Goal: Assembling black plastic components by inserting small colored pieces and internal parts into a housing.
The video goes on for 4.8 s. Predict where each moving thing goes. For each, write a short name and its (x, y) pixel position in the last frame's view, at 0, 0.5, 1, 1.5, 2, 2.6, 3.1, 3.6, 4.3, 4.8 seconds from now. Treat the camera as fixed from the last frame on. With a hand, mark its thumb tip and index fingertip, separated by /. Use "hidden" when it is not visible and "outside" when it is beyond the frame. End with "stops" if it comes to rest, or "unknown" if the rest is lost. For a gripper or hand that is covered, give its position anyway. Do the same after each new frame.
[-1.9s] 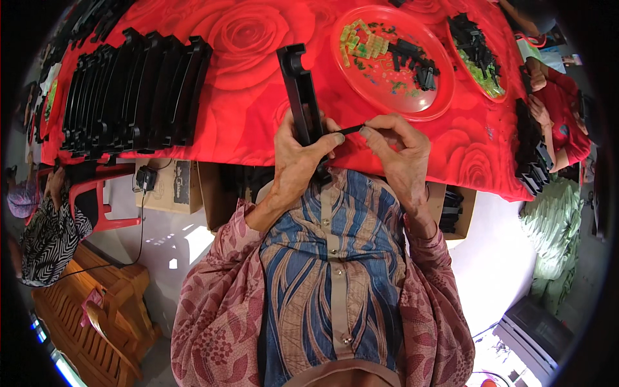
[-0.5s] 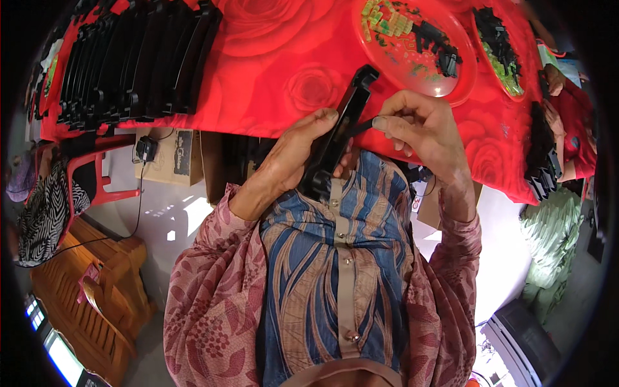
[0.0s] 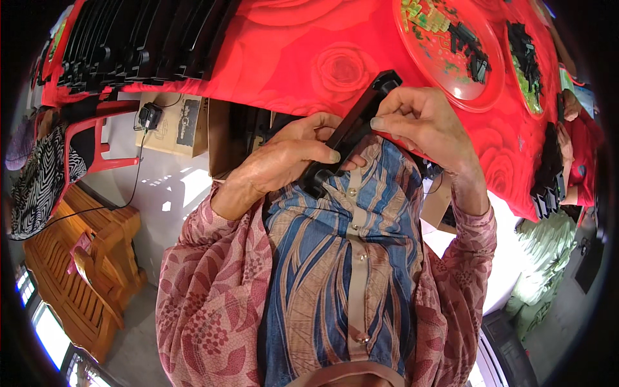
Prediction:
long black plastic housing: (351, 133) (347, 121) (343, 121) (344, 118) (345, 118) (345, 119) (344, 119) (342, 114) (339, 114) (332, 117)
small black plastic strip: (356, 138) (338, 138) (335, 135) (336, 132) (336, 131) (334, 134) (335, 134) (340, 127) hidden hidden
left hand: (338, 153)/(351, 126) (321, 149)/(333, 119) (314, 151)/(333, 127) (315, 150)/(333, 125) (313, 147)/(330, 126) (314, 146)/(330, 124) (314, 146)/(330, 125) (326, 136)/(329, 121) (321, 131)/(319, 123) (320, 132)/(318, 124)
right hand: (377, 125)/(381, 126) (354, 125)/(359, 126) (357, 122)/(362, 125) (358, 122)/(367, 123) (359, 123)/(366, 126) (354, 126)/(363, 127) (356, 124)/(366, 124) (355, 119)/(363, 120) (348, 120)/(357, 120) (345, 124)/(358, 125)

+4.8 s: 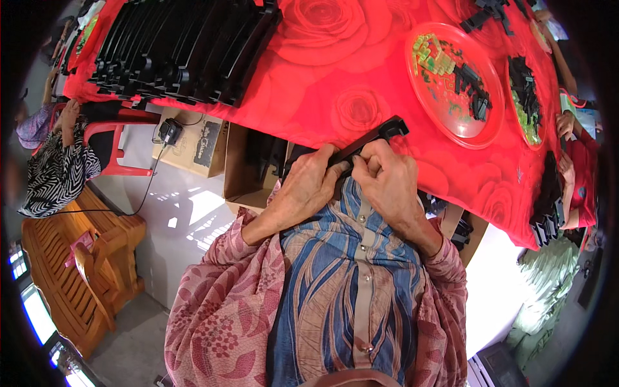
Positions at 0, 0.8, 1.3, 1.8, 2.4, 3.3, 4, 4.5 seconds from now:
long black plastic housing: (346, 153) (348, 151) (358, 168) (364, 182) (364, 194) stops
left hand: (334, 166)/(333, 159) (341, 161)/(338, 155) (341, 173)/(336, 166) (353, 186)/(344, 181) (351, 198)/(348, 186) (351, 200)/(345, 192) stops
right hand: (358, 160)/(368, 162) (362, 163)/(366, 160) (387, 169)/(394, 144) (379, 191)/(381, 183) (373, 200)/(377, 191) (378, 203)/(376, 195) (374, 202)/(376, 193) (378, 200)/(377, 190)

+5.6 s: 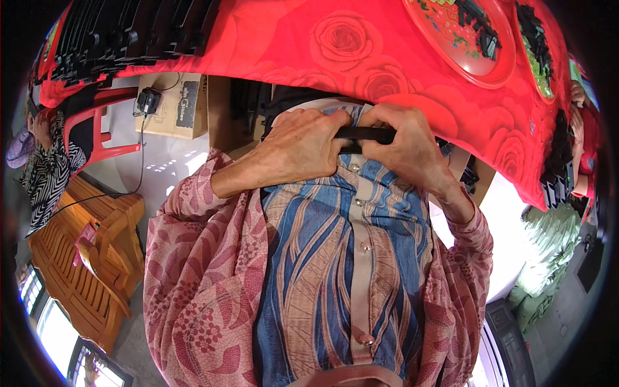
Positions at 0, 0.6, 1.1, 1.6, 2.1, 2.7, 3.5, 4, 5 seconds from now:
long black plastic housing: (358, 134) (356, 101) (348, 98) (345, 97) (342, 94) (331, 84) (334, 86) (341, 91) (345, 96)
left hand: (337, 141)/(335, 130) (293, 62)/(294, 43) (288, 69)/(301, 54) (289, 68)/(301, 52) (307, 70)/(308, 51) (273, 59)/(293, 43) (284, 60)/(300, 49) (318, 90)/(309, 60) (291, 62)/(310, 55)
right hand: (370, 142)/(370, 129) (389, 118)/(389, 102) (391, 119)/(394, 105) (387, 122)/(395, 105) (371, 119)/(379, 109) (357, 107)/(365, 99) (351, 107)/(365, 105) (360, 112)/(367, 99) (378, 120)/(378, 91)

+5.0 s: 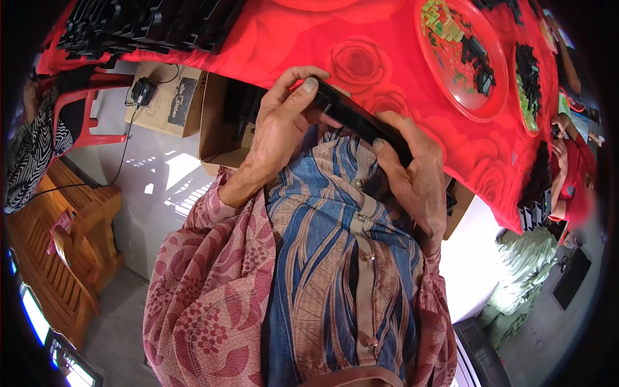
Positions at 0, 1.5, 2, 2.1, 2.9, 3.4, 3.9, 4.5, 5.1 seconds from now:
long black plastic housing: (354, 118) (347, 141) (347, 141) (347, 142) (341, 136) (356, 119) (370, 87) (369, 92) (372, 97)
left hand: (309, 78)/(326, 73) (326, 145)/(342, 130) (325, 146)/(341, 132) (325, 146)/(342, 132) (320, 138)/(339, 122) (336, 129)/(353, 83) (356, 63)/(374, 71) (357, 69)/(376, 81) (362, 71)/(379, 84)
right hand: (382, 144)/(385, 117) (370, 152)/(369, 140) (370, 152)/(370, 139) (370, 152)/(370, 139) (367, 153)/(371, 140) (368, 156)/(373, 132) (389, 93)/(399, 75) (388, 93)/(405, 59) (392, 94)/(406, 65)

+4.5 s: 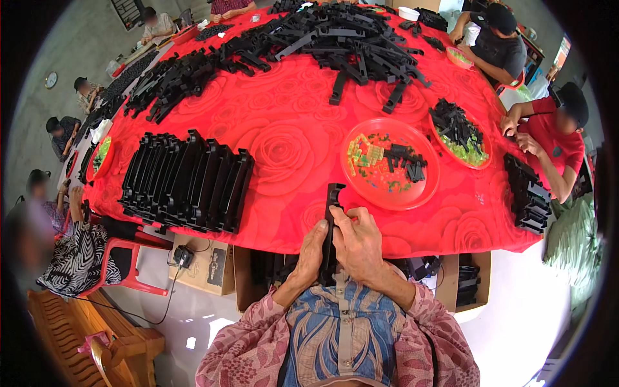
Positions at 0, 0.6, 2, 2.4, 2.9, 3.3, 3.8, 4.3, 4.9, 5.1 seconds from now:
long black plastic housing: (330, 234) (333, 236) (320, 219) (341, 252) (350, 254) (347, 252) (350, 251) (345, 249) (338, 245) (310, 222)
left hand: (320, 222)/(337, 223) (323, 222)/(340, 224) (328, 231)/(318, 209) (342, 250)/(332, 234) (339, 254)/(343, 243) (337, 251)/(342, 240) (344, 254)/(346, 243) (341, 251)/(344, 242) (342, 258)/(336, 236) (324, 226)/(305, 216)
right hand: (339, 229)/(335, 206) (342, 229)/(338, 209) (342, 235)/(341, 223) (349, 234)/(344, 222) (352, 235)/(348, 224) (352, 236)/(350, 222) (359, 233)/(355, 217) (359, 232)/(356, 215) (352, 228)/(353, 214) (359, 224)/(362, 213)

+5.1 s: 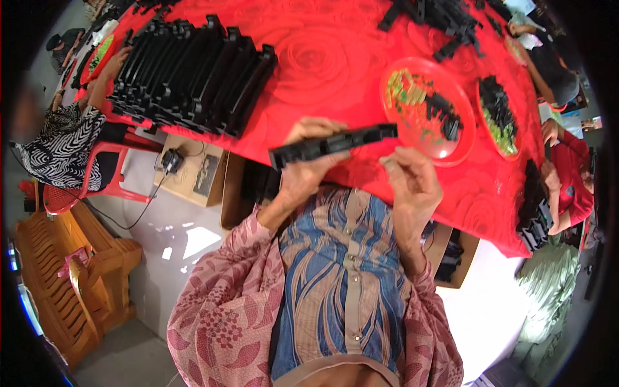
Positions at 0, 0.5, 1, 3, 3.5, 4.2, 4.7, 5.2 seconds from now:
long black plastic housing: (334, 145) (335, 159) (345, 170) (359, 158) (179, 41) (131, 51) hidden hidden
left hand: (348, 154)/(331, 136) (349, 164)/(336, 147) (353, 169)/(350, 154) (342, 172)/(342, 147) (172, 69)/(155, 59) (129, 62)/(116, 63) (343, 96)/(343, 82) (386, 38)/(384, 28)
right hand: (391, 164)/(398, 153) (377, 176)/(383, 153) (372, 174)/(380, 149) (421, 151)/(413, 143) (394, 161)/(392, 158) (383, 160)/(386, 157) (382, 159)/(384, 157) (376, 157)/(379, 155)

